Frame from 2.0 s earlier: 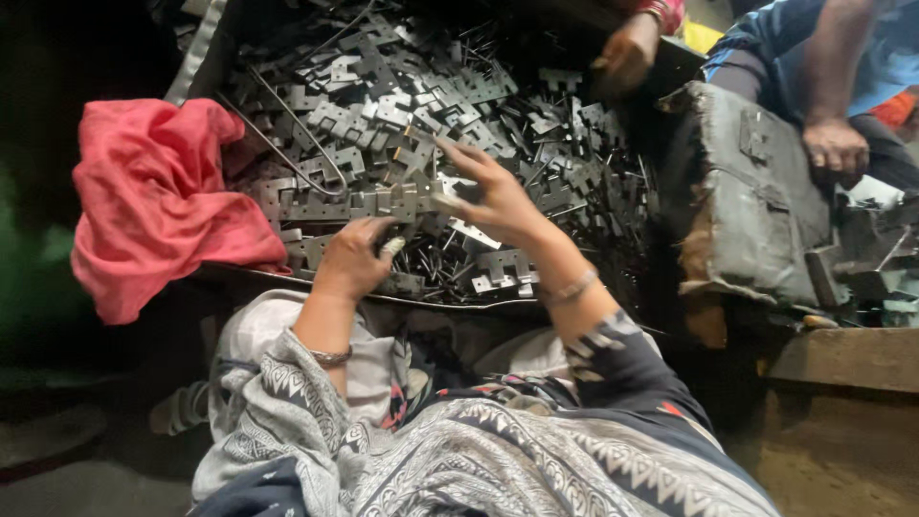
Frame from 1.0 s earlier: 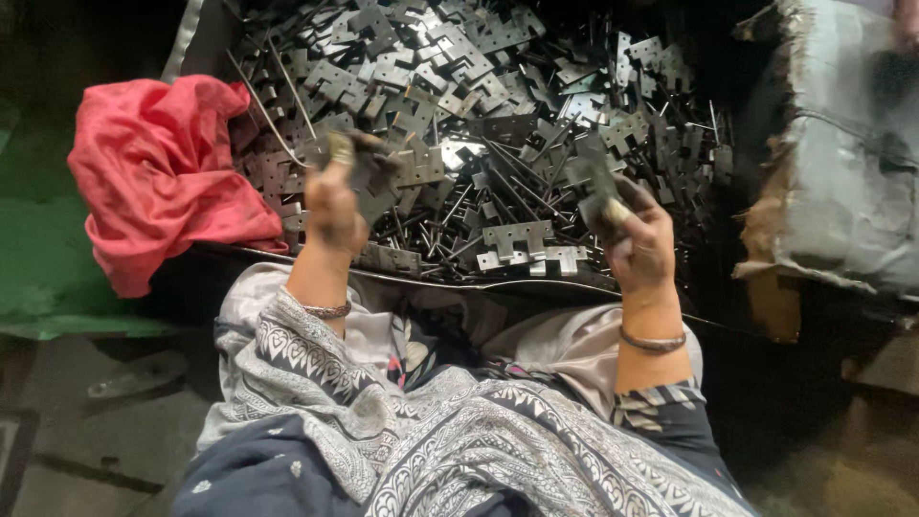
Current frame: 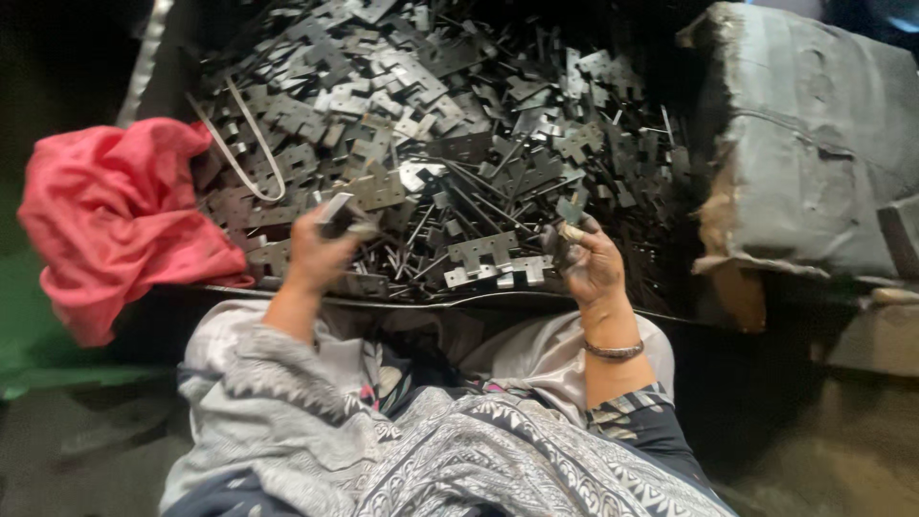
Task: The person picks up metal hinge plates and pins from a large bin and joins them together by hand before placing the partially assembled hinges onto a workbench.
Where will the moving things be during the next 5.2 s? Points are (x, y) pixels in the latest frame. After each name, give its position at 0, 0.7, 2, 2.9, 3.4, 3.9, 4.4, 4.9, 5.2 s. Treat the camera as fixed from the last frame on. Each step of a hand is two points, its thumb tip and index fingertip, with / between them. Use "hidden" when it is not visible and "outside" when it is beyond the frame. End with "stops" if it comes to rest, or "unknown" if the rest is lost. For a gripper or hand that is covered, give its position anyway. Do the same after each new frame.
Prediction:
metal hinge plate: (339, 215) (475, 222) (838, 186) stops
metal hinge plate: (570, 230) (512, 207) (872, 186) stops
metal hinge plate: hidden hidden (449, 178) (472, 210) (895, 207) hidden hidden hidden hidden
metal hinge plate: hidden hidden (569, 194) (490, 212) (895, 214) hidden hidden hidden hidden
metal hinge plate: hidden hidden hidden hidden (391, 199) (383, 196) (382, 179) (500, 202) (481, 188)
metal hinge plate: hidden hidden hidden hidden hidden hidden (526, 146) (591, 202) (595, 200)
left hand: (374, 226)/(364, 213) (488, 249)/(484, 207) (438, 173)/(440, 172) (490, 231)/(474, 199) (386, 235)/(391, 202) (388, 199)/(394, 172) (380, 211)/(397, 144) (482, 192)/(481, 196) (499, 181)/(491, 166)
right hand: (568, 225)/(568, 205) (524, 242)/(525, 202) (571, 193)/(572, 178) (493, 240)/(485, 205) (890, 233)/outside (556, 179)/(521, 142) (554, 183)/(530, 151) (620, 215)/(616, 200) (603, 217)/(602, 190)

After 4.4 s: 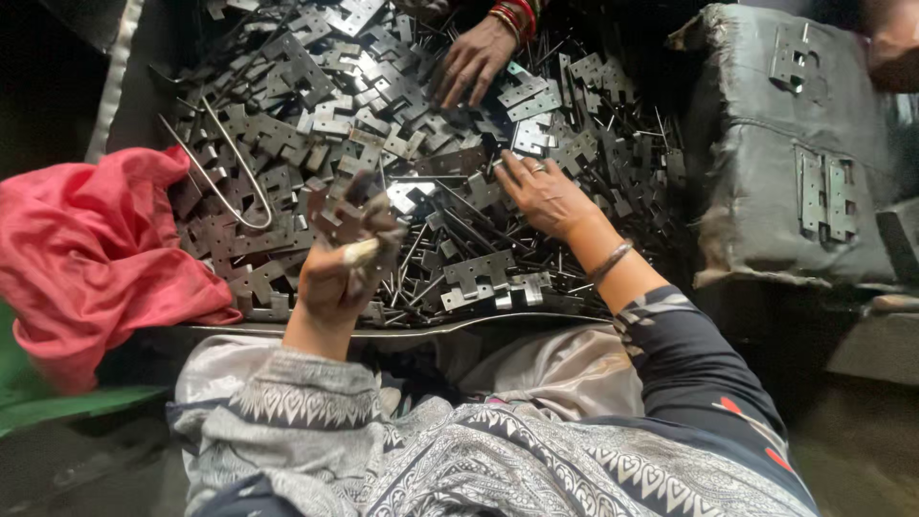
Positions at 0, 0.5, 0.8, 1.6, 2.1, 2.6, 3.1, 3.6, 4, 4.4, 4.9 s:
metal hinge plate: (352, 223) (475, 218) (454, 207) (851, 159) (807, 179) (807, 179) (807, 179) hidden hidden hidden hidden
metal hinge plate: (495, 161) (566, 212) (570, 212) (852, 165) (822, 185) (822, 185) (822, 185) hidden hidden hidden hidden
metal hinge plate: hidden hidden hidden (410, 169) (375, 192) (521, 233) (415, 210) (451, 275) (882, 162) (842, 139) (772, 198)
metal hinge plate: hidden hidden hidden hidden (532, 167) (534, 186) (610, 205) (472, 266) (859, 170) (842, 143) (797, 186)
metal hinge plate: hidden hidden hidden hidden hidden hidden hidden hidden (426, 235) (419, 244) (397, 233)
left hand: (354, 254)/(364, 180) (455, 209)/(454, 213) (472, 198)/(462, 183) (404, 241)/(385, 187) (330, 170)/(344, 152) (504, 227)/(513, 217) (444, 208)/(437, 191) (449, 250)/(462, 239) (422, 260)/(408, 239) (433, 255)/(419, 240) (413, 238)/(397, 232)
right hand: (527, 193)/(500, 164) (594, 222)/(589, 206) (579, 226)/(575, 199) (847, 184)/(868, 147) (559, 194)/(527, 164) (549, 212)/(545, 167) (610, 186)/(615, 165) (485, 272)/(469, 236) (810, 183)/(834, 149) (793, 150)/(807, 121) (541, 208)/(503, 189)

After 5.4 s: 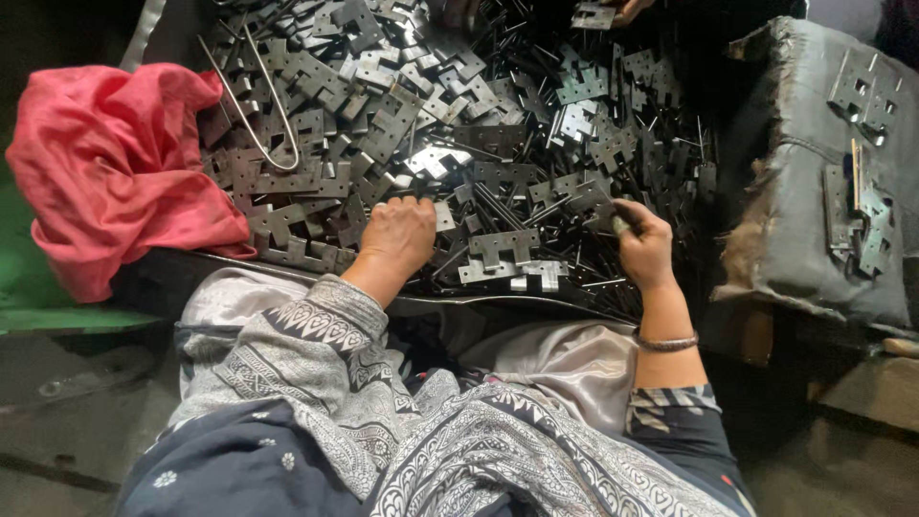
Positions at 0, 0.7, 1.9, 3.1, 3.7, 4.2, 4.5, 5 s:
metal hinge plate: (435, 215) (452, 238) (895, 215) (895, 215) hidden hidden hidden hidden
metal hinge plate: (596, 205) (506, 250) outside outside hidden hidden hidden hidden
metal hinge plate: hidden hidden (547, 166) (492, 238) (429, 238) (540, 272) (828, 217) (899, 188)
metal hinge plate: hidden hidden hidden (640, 243) (601, 230) (547, 255) (784, 205) (879, 189)
left hand: (418, 224)/(419, 215) (454, 222)/(471, 206) (434, 167)/(465, 156) (427, 242)/(455, 233) (395, 180)/(407, 168) (518, 243)/(515, 227) (438, 248)/(401, 191) (403, 244)/(401, 204)
right hand: (612, 220)/(611, 201) (514, 256)/(515, 225) (719, 213)/(725, 195) (611, 233)/(611, 225) (582, 235)/(587, 214) (523, 270)/(525, 233) (707, 222)/(726, 196) (843, 186)/(864, 161)

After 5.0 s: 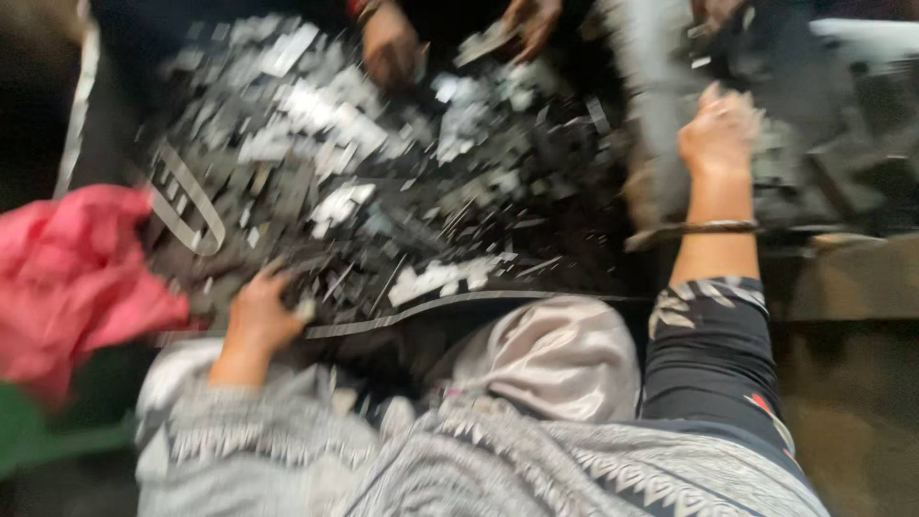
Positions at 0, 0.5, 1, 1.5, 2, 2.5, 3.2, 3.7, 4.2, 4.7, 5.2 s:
metal hinge plate: (718, 103) (658, 154) (658, 154) (658, 154) hidden hidden hidden hidden hidden hidden hidden
metal hinge plate: (729, 106) (717, 120) (696, 142) (696, 142) hidden hidden hidden hidden hidden hidden hidden
metal hinge plate: (294, 287) (195, 282) (333, 282) (249, 284) (363, 318) (725, 94) (726, 122) (726, 122) hidden hidden hidden
metal hinge plate: hidden (400, 293) (461, 235) (456, 243) (368, 328) (737, 102) (737, 124) (737, 124) hidden hidden hidden
metal hinge plate: hidden hidden hidden hidden hidden (319, 306) (338, 272) (184, 305) (296, 262) (261, 275) (318, 333)
metal hinge plate: hidden hidden hidden hidden hidden hidden hidden (342, 269) (400, 273) (445, 235) (326, 337)
left hand: (310, 306)/(296, 271) (178, 262)/(166, 240) (335, 298)/(317, 294) (244, 269)/(247, 256) (339, 287)/(373, 288) (322, 321)/(326, 291) (313, 260)/(328, 252) (215, 281)/(207, 247) (323, 259)/(311, 249) (315, 255)/(324, 238) (331, 265)/(370, 266)
right hand: (705, 113)/(715, 84) (422, 302)/(403, 287) (472, 223)/(472, 214) (479, 246)/(472, 231) (380, 344)/(345, 314) (718, 136)/(741, 91) (546, 170)/(543, 146) (392, 282)/(356, 260) (445, 259)/(426, 240) (497, 199)/(500, 183) (379, 319)/(352, 288)

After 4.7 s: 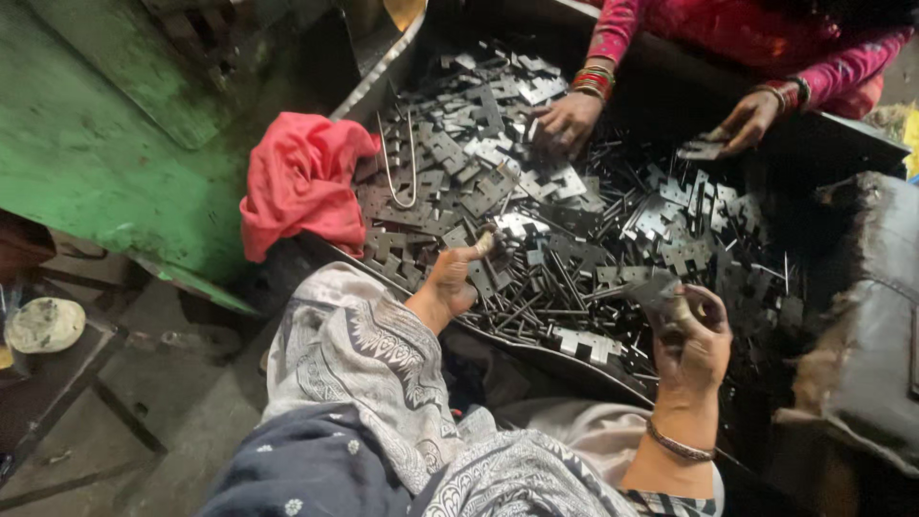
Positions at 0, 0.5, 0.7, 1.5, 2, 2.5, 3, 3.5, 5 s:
metal hinge plate: (471, 247) (503, 315) (555, 284) outside outside outside outside hidden hidden
metal hinge plate: (661, 302) (514, 322) (569, 289) outside outside outside outside hidden hidden
metal hinge plate: hidden hidden hidden (422, 222) (469, 224) (563, 314) (543, 307) (502, 304) (907, 401)
metal hinge plate: hidden hidden hidden hidden (622, 280) (617, 285) (627, 311) (628, 319) outside
left hand: (488, 256)/(499, 247) (506, 271)/(531, 290) (530, 296)/(535, 282) (454, 253)/(429, 231) (485, 208)/(488, 197) (551, 306)/(552, 306) (525, 304)/(535, 301) (512, 297)/(525, 282) (446, 317)/(469, 297)
right hand: (680, 299)/(690, 288) (519, 335)/(517, 297) (559, 318)/(563, 278) outside (610, 309)/(601, 274) (616, 318)/(605, 293) (625, 329)/(630, 321) (629, 319)/(630, 307) (880, 397)/outside

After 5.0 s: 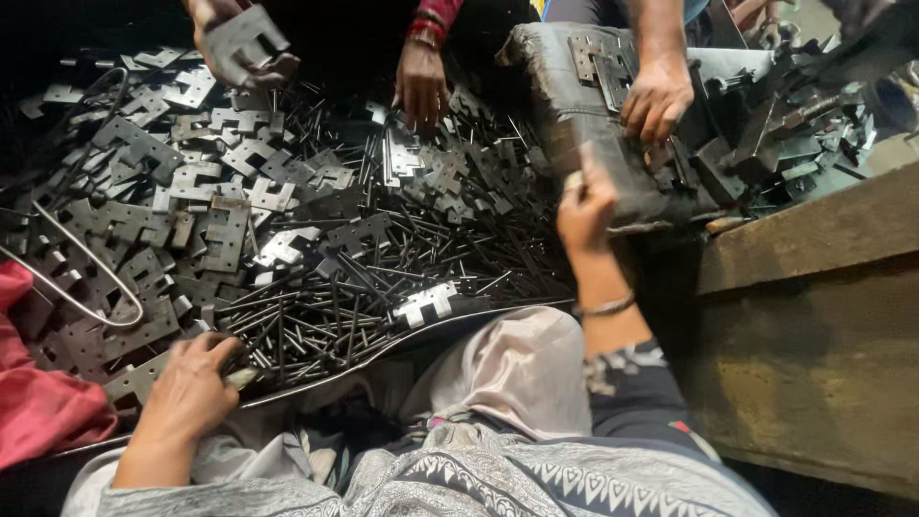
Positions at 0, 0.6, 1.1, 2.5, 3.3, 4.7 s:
metal hinge plate: (589, 169) (580, 144) (580, 144) (580, 144) (580, 144) hidden
metal hinge plate: (596, 172) (586, 157) (586, 157) (586, 157) (586, 157) hidden
metal hinge plate: (151, 376) (114, 339) (250, 323) (652, 138) hidden hidden
metal hinge plate: hidden (309, 207) (261, 215) (659, 141) hidden hidden
metal hinge plate: hidden hidden hidden (158, 328) (241, 292) (291, 325)
metal hinge plate: hidden hidden hidden hidden (283, 205) (292, 336)
left hand: (226, 380)/(235, 340) (45, 325)/(48, 284) (257, 324)/(249, 313) (182, 362)/(172, 336) (246, 296)/(245, 284) (284, 308)/(305, 300)
right hand: (576, 176)/(587, 141) (346, 235)/(322, 203) (282, 215)/(258, 198) (638, 143)/(655, 114) (311, 245)/(277, 203) (304, 362)/(272, 322)

